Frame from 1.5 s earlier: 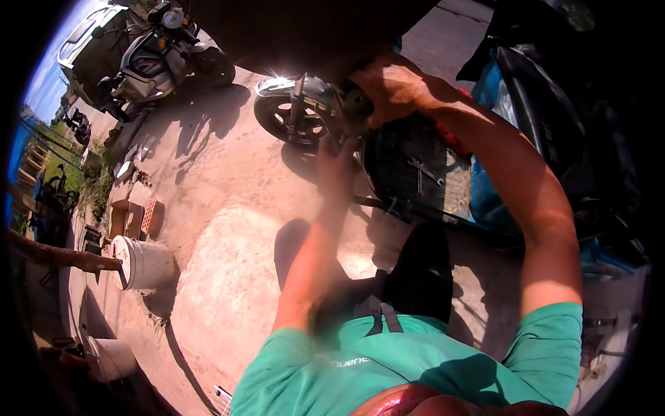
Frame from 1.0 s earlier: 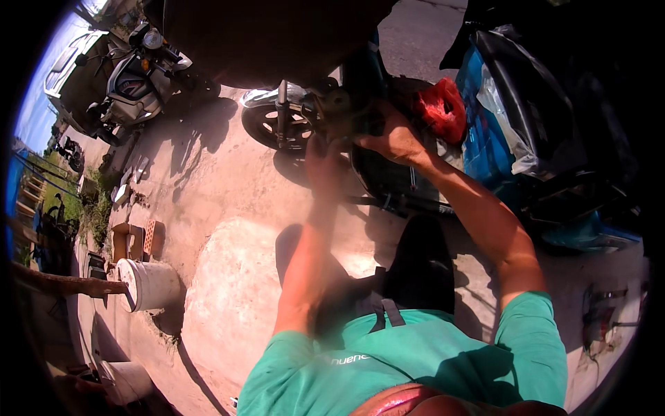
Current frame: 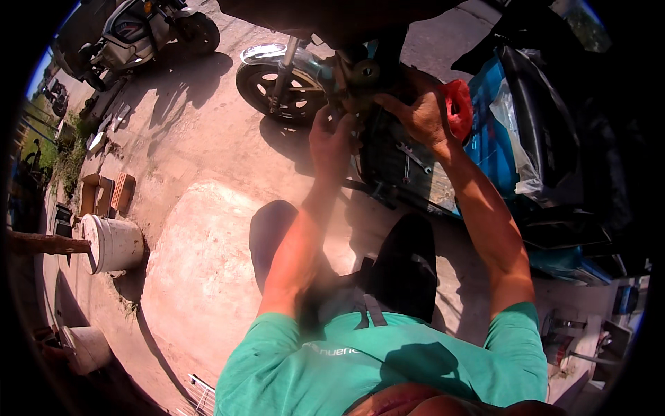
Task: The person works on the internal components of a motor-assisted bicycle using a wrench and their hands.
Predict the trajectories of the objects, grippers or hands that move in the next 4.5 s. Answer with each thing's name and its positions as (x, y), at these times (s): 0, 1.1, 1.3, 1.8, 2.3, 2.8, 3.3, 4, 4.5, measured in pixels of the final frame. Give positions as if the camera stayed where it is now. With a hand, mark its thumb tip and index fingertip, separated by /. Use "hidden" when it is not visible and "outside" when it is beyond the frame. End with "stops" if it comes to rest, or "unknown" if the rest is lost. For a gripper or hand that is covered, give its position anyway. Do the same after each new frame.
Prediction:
large open-end steel wrench: (335, 110) (346, 102) (345, 101) (344, 103) (343, 100) (348, 103) (338, 100) (329, 98) (324, 96)
left hand: (350, 115)/(344, 105) (363, 113)/(353, 101) (361, 112)/(355, 100) (358, 109)/(354, 98) (357, 112)/(349, 100) (362, 114)/(350, 101) (357, 110)/(344, 101) (327, 119)/(325, 109) (345, 123)/(336, 104)
right hand: (377, 101)/(384, 71) (393, 93)/(417, 50) (383, 97)/(388, 42) (378, 93)/(366, 40) (393, 100)/(405, 88) (382, 123)/(382, 123) (368, 125)/(361, 121) (345, 123)/(335, 132) (355, 121)/(348, 128)

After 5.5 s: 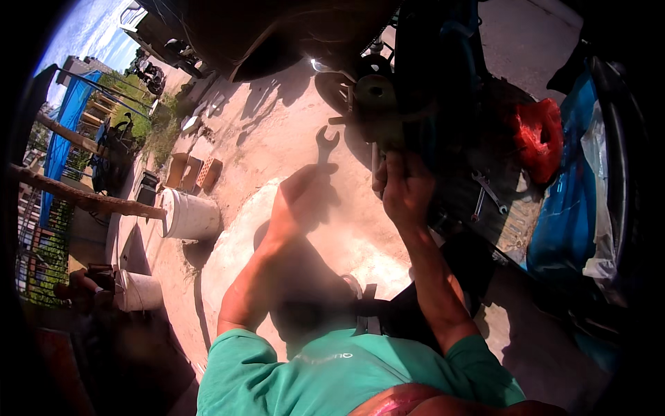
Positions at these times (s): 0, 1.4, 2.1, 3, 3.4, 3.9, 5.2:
large open-end steel wrench: (322, 166) (324, 92) (320, 175) (294, 82) (297, 144) (321, 133) (314, 103)
left hand: (323, 174)/(332, 171) (337, 78)/(334, 66) (285, 209)/(290, 200) (293, 67)/(286, 59) (270, 174)/(252, 162) (336, 131)/(341, 121) (306, 82)/(305, 70)
right hand: (390, 152)/(383, 165) (388, 150)/(378, 153) (383, 152)/(375, 156) (376, 150)/(369, 159) (378, 154)/(373, 158) (376, 152)/(370, 160) (381, 150)/(373, 154)

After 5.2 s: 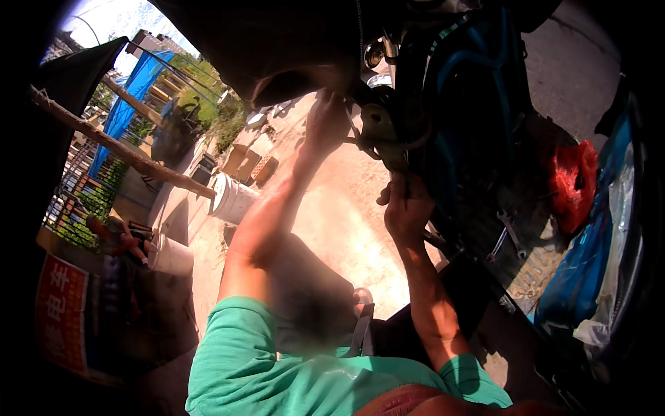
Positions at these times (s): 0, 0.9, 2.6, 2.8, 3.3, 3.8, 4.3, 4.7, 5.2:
large open-end steel wrench: (350, 123) (357, 159) (327, 127) (349, 122) (371, 136) hidden hidden hidden hidden
left hand: (344, 103)/(346, 92) (359, 172)/(362, 166) (317, 136)/(327, 120) (333, 143)/(342, 127) (367, 156)/(377, 147) unknown
right hand: (394, 172)/(388, 175) (396, 172)/(390, 176) (412, 172)/(406, 181) (412, 172)/(403, 180) (410, 176)/(404, 186) (411, 175)/(404, 186) (407, 177)/(401, 187) (410, 179)/(406, 182) (405, 177)/(398, 182)

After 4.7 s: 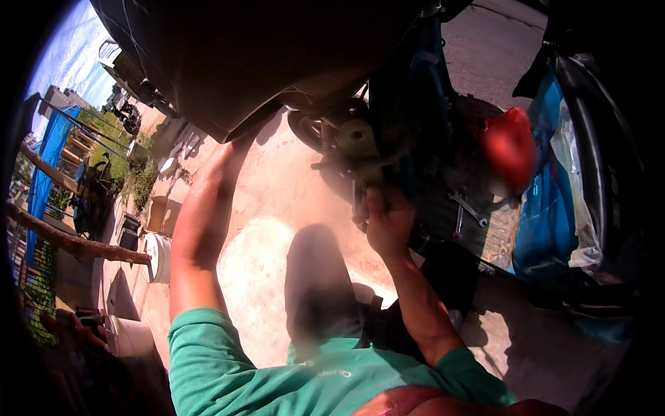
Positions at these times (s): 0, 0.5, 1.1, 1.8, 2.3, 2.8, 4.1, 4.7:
large open-end steel wrench: hidden hidden hidden hidden hidden (288, 146) (311, 197) (303, 183)
right hand: (371, 189)/(366, 193) (365, 188)/(357, 195) (374, 188)/(370, 193) (375, 189)/(372, 195) (382, 191)/(380, 195) (377, 192)/(375, 200) (381, 150)/(410, 126) (354, 158)/(389, 114)

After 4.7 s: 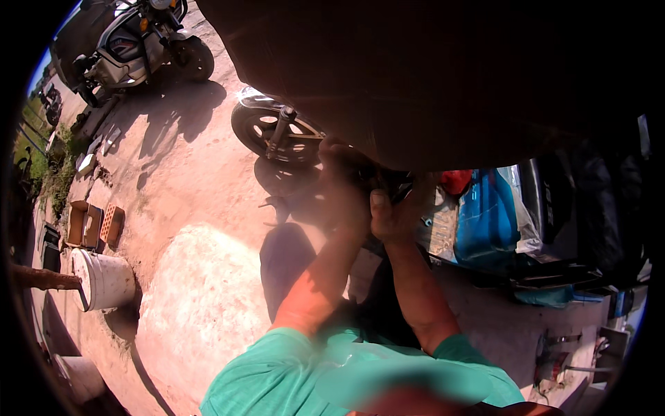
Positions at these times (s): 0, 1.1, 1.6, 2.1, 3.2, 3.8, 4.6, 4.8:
large open-end steel wrench: (304, 193) (355, 182) (356, 173) hidden (288, 110) hidden hidden (335, 186)
left hand: (326, 152)/(345, 140) (358, 217)/(357, 206) (354, 185)/(349, 178) (320, 60)/(313, 51) (274, 107)/(282, 98) (284, 135)/(291, 119) (297, 122)/(304, 109) (329, 219)/(334, 193)
right hand: (382, 175)/(418, 141) (377, 176)/(395, 144) (384, 183)/(404, 160) (378, 165)/(390, 140) (370, 172)/(395, 144) (377, 170)/(384, 154) (370, 170)/(379, 152) (369, 171)/(376, 156)

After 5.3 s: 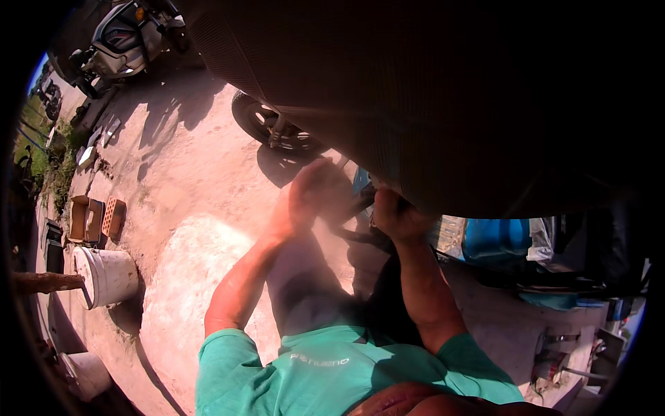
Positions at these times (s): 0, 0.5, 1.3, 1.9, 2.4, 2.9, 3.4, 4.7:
large open-end steel wrench: (319, 141) (307, 113) (300, 208) (317, 205) (325, 224) (317, 238) (325, 240) (371, 244)
left hand: (328, 192)/(328, 164) (296, 86)/(298, 75) (338, 166)/(341, 131) (352, 174)/(359, 146) (364, 197)/(356, 163) (379, 180)/(367, 158) (387, 192)/(362, 167) (391, 206)/(365, 167)
right hand: (382, 181)/(388, 157) (382, 172)/(404, 149) (393, 191)/(443, 137) (392, 187)/(434, 147) (416, 161)/(435, 142) (377, 194)/(424, 162) (363, 175)/(429, 133) (372, 193)/(429, 132)

